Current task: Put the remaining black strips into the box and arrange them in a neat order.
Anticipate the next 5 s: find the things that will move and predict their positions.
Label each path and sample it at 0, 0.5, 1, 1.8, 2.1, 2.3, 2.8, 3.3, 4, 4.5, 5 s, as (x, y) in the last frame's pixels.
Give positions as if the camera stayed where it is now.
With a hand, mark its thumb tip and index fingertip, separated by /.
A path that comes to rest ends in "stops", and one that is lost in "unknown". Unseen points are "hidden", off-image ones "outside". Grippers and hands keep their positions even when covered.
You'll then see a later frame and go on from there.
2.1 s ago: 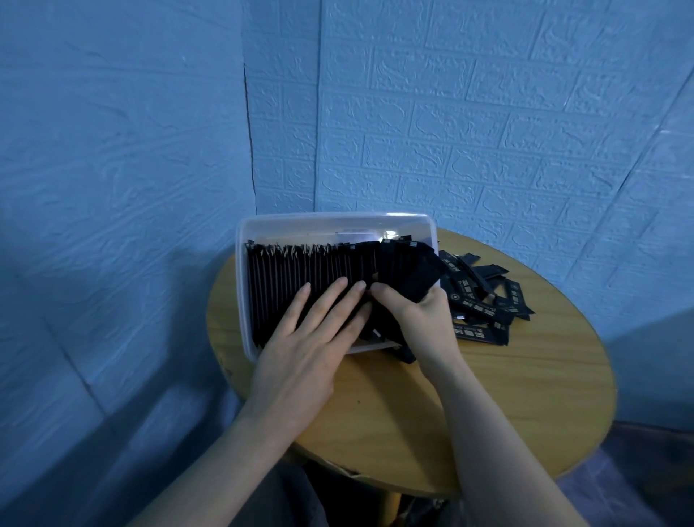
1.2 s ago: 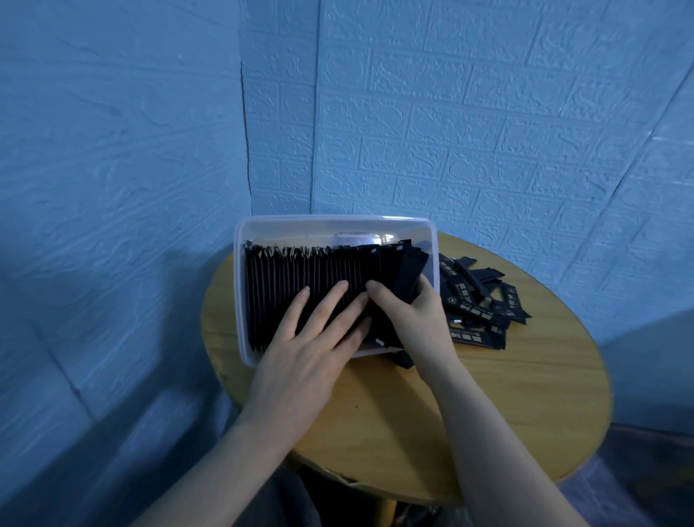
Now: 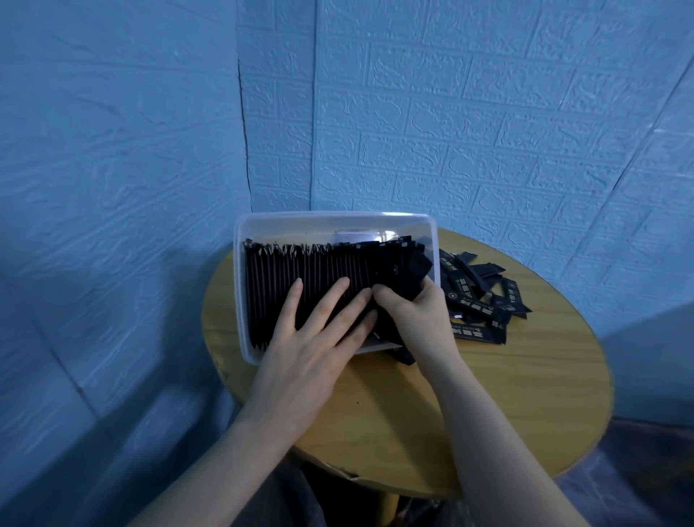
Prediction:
left hand: (329, 349)/(366, 304) (344, 334)/(363, 303) (340, 350)/(368, 308) (335, 354)/(362, 311) (336, 353)/(363, 312) (336, 353)/(364, 310) (334, 352)/(368, 305) (338, 347)/(369, 296) (330, 349)/(366, 300) (342, 340)/(369, 302) (336, 346)/(374, 304)
right hand: (375, 286)/(377, 278) (379, 284)/(381, 281) (385, 282)/(386, 276) (376, 285)/(377, 277) (376, 294)/(378, 278) (376, 291)/(378, 278) (378, 282)/(379, 275) (380, 277)/(377, 279) (380, 311)/(379, 274) (379, 290)/(384, 277) (382, 291)/(386, 276)

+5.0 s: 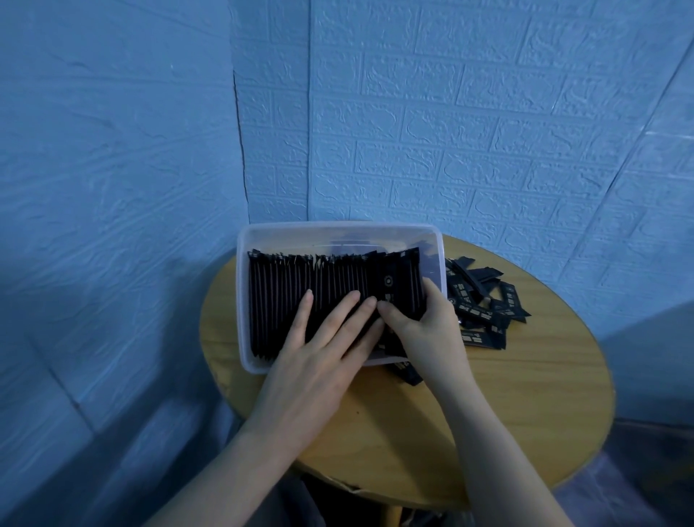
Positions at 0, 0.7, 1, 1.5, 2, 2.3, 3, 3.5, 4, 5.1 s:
bunch of black strips: (401, 292) (417, 289) (416, 290) (410, 295) (415, 294) (414, 294) (415, 295) (418, 295) (414, 296) (411, 295)
left hand: (335, 355)/(372, 311) (359, 344)/(379, 306) (358, 350)/(382, 312) (358, 349)/(385, 309) (353, 346)/(380, 309) (351, 350)/(390, 315) (350, 348)/(386, 310) (354, 354)/(389, 318) (350, 353)/(386, 320) (359, 362)/(381, 334)
right hand: (380, 298)/(384, 284) (395, 292)/(397, 279) (397, 292)/(396, 280) (395, 302)/(396, 291) (400, 296)/(398, 279) (399, 298)/(399, 283) (401, 305)/(397, 286) (401, 306)/(396, 291) (396, 303)/(399, 284) (402, 300)/(396, 292)

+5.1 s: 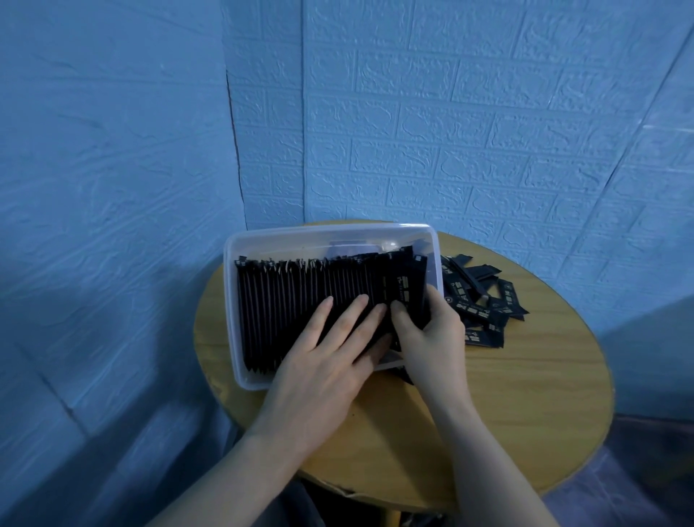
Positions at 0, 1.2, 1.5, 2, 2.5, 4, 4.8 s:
left hand: (354, 363)/(376, 334) (354, 370)/(377, 342) (352, 369)/(377, 340) (349, 369)/(385, 325) stops
right hand: (397, 299)/(391, 292) (393, 302)/(387, 294) (388, 305)/(378, 299) (397, 298)/(394, 284) (395, 298)/(387, 309) (397, 305)/(386, 288) (405, 302)/(393, 269)

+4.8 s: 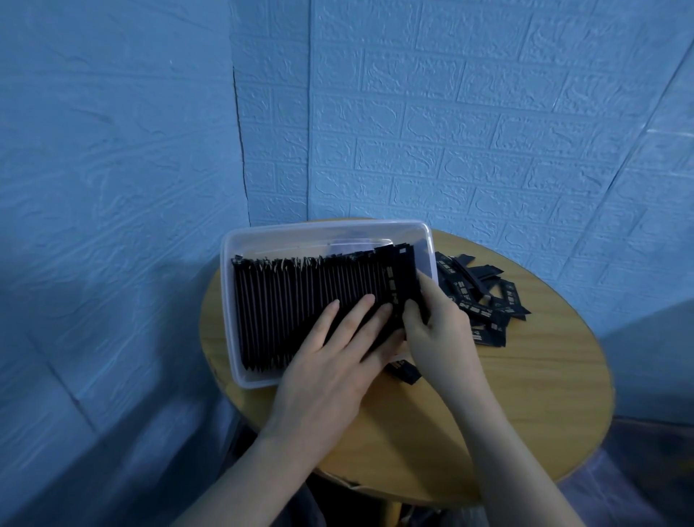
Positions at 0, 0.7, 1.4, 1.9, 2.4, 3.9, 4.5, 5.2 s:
clear plastic box: (329, 299) (329, 298) (328, 299) (325, 299) (324, 299) (310, 299) (292, 296) (292, 297)
bunch of black strips: (399, 290) (396, 290) (395, 290) (394, 290) (392, 290) (382, 285) hidden hidden
bunch of black strips: hidden hidden hidden hidden hidden (488, 284) (468, 280) (466, 276)
left hand: (355, 371)/(392, 326) (356, 371)/(393, 328) (357, 364)/(392, 324) (358, 362)/(387, 325) (356, 366)/(389, 325) (358, 356)/(390, 310) (332, 344)/(365, 310) (328, 345)/(365, 309)
right hand: (410, 300)/(398, 267) (396, 299)/(401, 272) (403, 302)/(404, 284) (401, 312)/(403, 274) (402, 310)/(399, 282) (391, 326)/(379, 280) (446, 280)/(479, 253) (452, 293)/(463, 254)

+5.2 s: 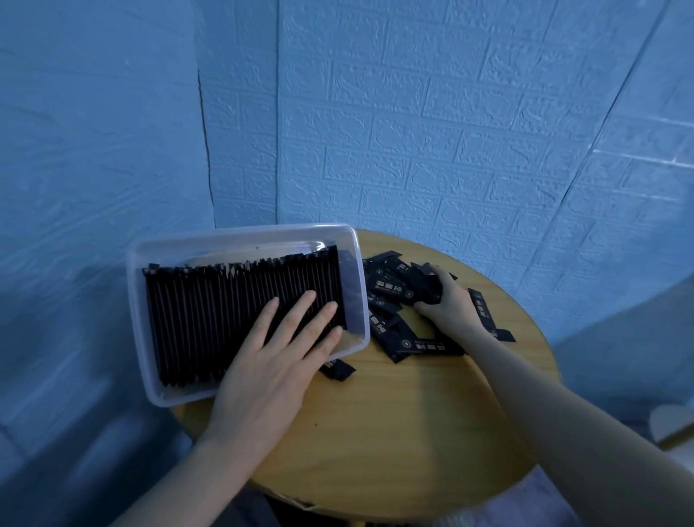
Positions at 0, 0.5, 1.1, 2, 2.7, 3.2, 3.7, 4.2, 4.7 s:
clear plastic box: (250, 310) (250, 310) (250, 310) (252, 306) (257, 306) (268, 305) stops
bunch of black strips: (429, 286) (468, 286) (448, 327) (358, 286) (349, 293) (357, 294) (360, 291) (362, 294) (376, 291)
single black strip: hidden (428, 261) (364, 407) stops
left hand: (287, 359)/(327, 321) (286, 359)/(327, 322) (286, 358)/(327, 322) (299, 360)/(330, 326) (299, 358)/(334, 321) (307, 362)/(346, 325) stops
right hand: (416, 303)/(427, 264) (441, 273)/(458, 268) (427, 300)/(442, 286) (352, 277)/(357, 280) (338, 285)/(357, 309) (344, 292)/(360, 306) (354, 285)/(375, 296) (350, 290)/(363, 302) (365, 280)/(371, 300)

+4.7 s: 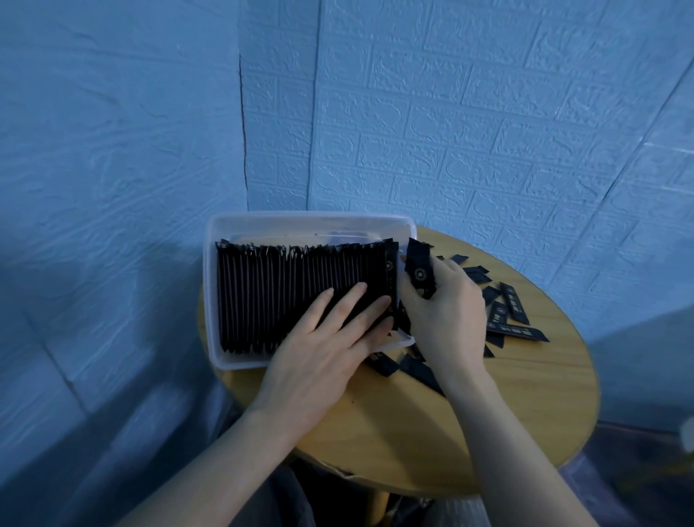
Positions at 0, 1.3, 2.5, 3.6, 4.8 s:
bunch of black strips: (418, 277) (423, 288) (397, 286) (396, 285) (382, 281)
left hand: (345, 342)/(380, 310) (348, 345)/(385, 311) (348, 347)/(381, 314) (361, 345)/(384, 319) (364, 343)/(387, 317)
right hand: (405, 266)/(411, 286) (431, 268)/(426, 282) (409, 290)/(405, 236) (409, 288)/(397, 243) (400, 316)/(386, 282)

